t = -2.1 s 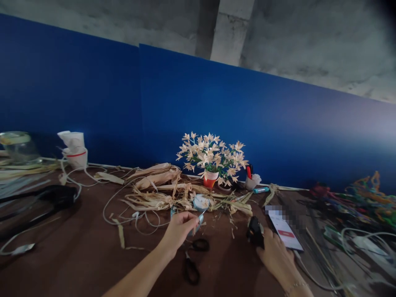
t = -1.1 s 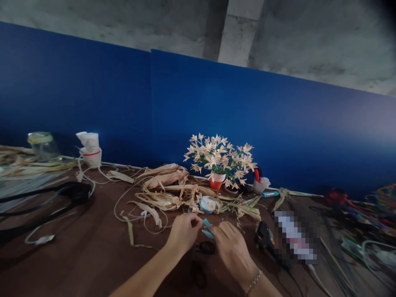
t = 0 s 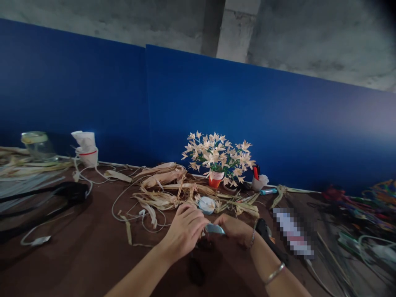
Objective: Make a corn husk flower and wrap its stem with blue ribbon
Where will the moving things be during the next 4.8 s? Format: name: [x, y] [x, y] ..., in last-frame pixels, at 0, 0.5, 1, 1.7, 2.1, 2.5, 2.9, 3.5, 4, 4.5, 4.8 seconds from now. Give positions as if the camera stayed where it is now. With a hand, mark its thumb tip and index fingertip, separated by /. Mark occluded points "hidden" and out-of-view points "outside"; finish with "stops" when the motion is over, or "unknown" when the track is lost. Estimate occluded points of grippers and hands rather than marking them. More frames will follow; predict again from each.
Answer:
light blue ribbon strip: [214, 229] [210, 229] [209, 232] [204, 226] [204, 226] [203, 225] [202, 225] [202, 226] [206, 226] [206, 224] [205, 221]
corn husk flower: hidden [213, 228] [209, 228] [205, 232] [205, 231] [204, 232] [203, 233] [202, 234] [201, 232] [198, 230] [194, 219]
left hand: [204, 223]/[210, 224] [196, 211]/[202, 211] [203, 214]/[206, 214] [205, 216]/[205, 217] [203, 217]/[205, 218] [201, 217]/[204, 217] [201, 219]/[204, 220] [200, 219]/[203, 220] [205, 219]/[206, 223] [202, 219]/[200, 224] [195, 209]/[192, 216]
right hand: [212, 235]/[209, 239] [216, 235]/[211, 229] [205, 214]/[204, 214] [206, 216]/[206, 218] [206, 215]/[206, 219] [204, 215]/[204, 219] [204, 216]/[204, 220] [204, 217]/[203, 220] [206, 217]/[207, 224] [213, 219]/[209, 218] [205, 260]/[200, 250]

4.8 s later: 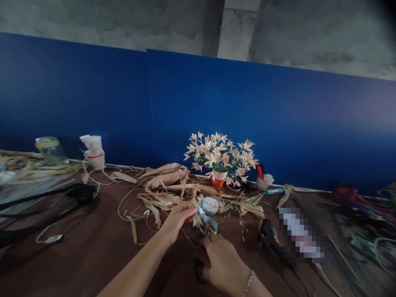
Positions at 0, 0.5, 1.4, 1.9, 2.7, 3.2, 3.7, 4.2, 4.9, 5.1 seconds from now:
black scissors: [200, 260] [218, 255] [221, 236] [213, 227] [210, 231] stops
corn husk flower: [197, 219] [191, 215] [197, 217] [204, 227] [201, 223] [202, 224] [205, 225] stops
left hand: [197, 209]/[195, 216] [192, 205]/[191, 207] [196, 207]/[195, 210] [198, 209]/[197, 213] [200, 210]/[196, 215] [198, 211]/[198, 214] [201, 212]/[202, 208] [201, 211]/[203, 208] [202, 213]/[203, 212] [202, 214]/[203, 215]
right hand: [208, 261]/[203, 250] [225, 261]/[211, 247] [215, 242]/[212, 230] [217, 234]/[208, 221] [208, 236]/[205, 223] [206, 238]/[205, 226] [212, 235]/[206, 220] stops

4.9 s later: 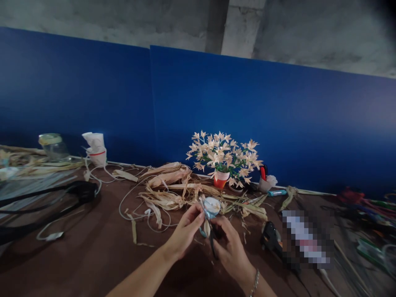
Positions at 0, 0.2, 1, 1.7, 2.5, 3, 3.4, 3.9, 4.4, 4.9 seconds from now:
black scissors: [212, 231] [212, 231] [213, 230] [213, 229] [213, 231] [227, 229] [208, 260] [204, 264] stops
light blue ribbon strip: [205, 223] [205, 223] [206, 225] [207, 220] [205, 226] [206, 232] stops
corn husk flower: [207, 229] [207, 228] [208, 229] [208, 232] [206, 227] [200, 214] [197, 215] [201, 224] [200, 244] [196, 202]
left hand: [204, 214]/[205, 213] [205, 215]/[205, 216] [206, 216]/[205, 218] [207, 216]/[206, 218] [203, 213]/[205, 212] [196, 205]/[197, 200] [196, 208]/[197, 203] [201, 214]/[200, 216] [206, 226]/[205, 231] [193, 202]/[201, 210]
right hand: [214, 238]/[208, 224] [214, 238]/[209, 224] [210, 237]/[208, 223] [211, 236]/[210, 226] [215, 238]/[210, 224] [224, 236]/[223, 224] [213, 273]/[205, 252] [214, 250]/[210, 249] [212, 226]/[205, 228] [220, 198]/[216, 200]

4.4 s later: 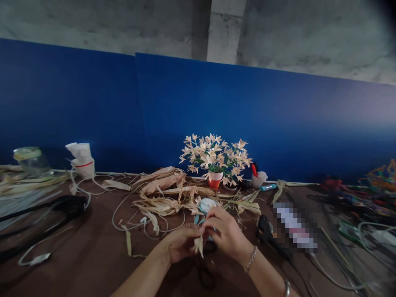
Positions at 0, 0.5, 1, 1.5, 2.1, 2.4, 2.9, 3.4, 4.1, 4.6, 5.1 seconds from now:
corn husk flower: [199, 245] [192, 204] [187, 204] [189, 204] [194, 204] [195, 210] [193, 205] [193, 205] [194, 209] [196, 212] [197, 214]
left hand: [203, 226]/[203, 232] [189, 204]/[198, 212] [183, 201]/[189, 206] [186, 203]/[190, 208] [198, 212]/[200, 209] [204, 218]/[203, 217] [199, 213]/[198, 218] [198, 213]/[198, 217] [201, 217]/[200, 219] [202, 218]/[201, 221] [204, 222]/[203, 224]
right hand: [209, 225]/[203, 228] [216, 198]/[212, 200] [220, 203]/[217, 202] [220, 208]/[217, 208] [216, 201]/[215, 201] [207, 220]/[205, 210] [233, 221]/[230, 224] [230, 226]/[228, 226] [208, 232]/[208, 230] [206, 232]/[207, 233] [207, 234]/[209, 235]

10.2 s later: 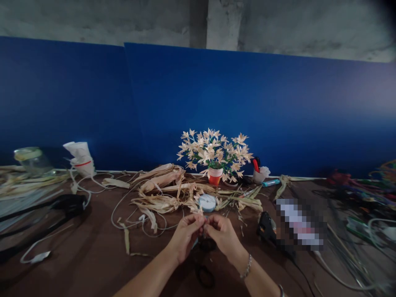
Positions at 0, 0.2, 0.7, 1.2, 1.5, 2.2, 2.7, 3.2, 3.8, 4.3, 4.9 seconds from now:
corn husk flower: [197, 210] [198, 210] [204, 213] [207, 214] [211, 211] [211, 211] [209, 214] [209, 214] [204, 215] [198, 212] [196, 212]
right hand: [203, 224]/[204, 230] [203, 222]/[204, 226] [205, 221]/[207, 221] [205, 219]/[206, 224] [209, 215]/[210, 223] [209, 215]/[209, 223] [207, 219]/[207, 224] [209, 220]/[208, 223] [205, 221]/[204, 229] stops

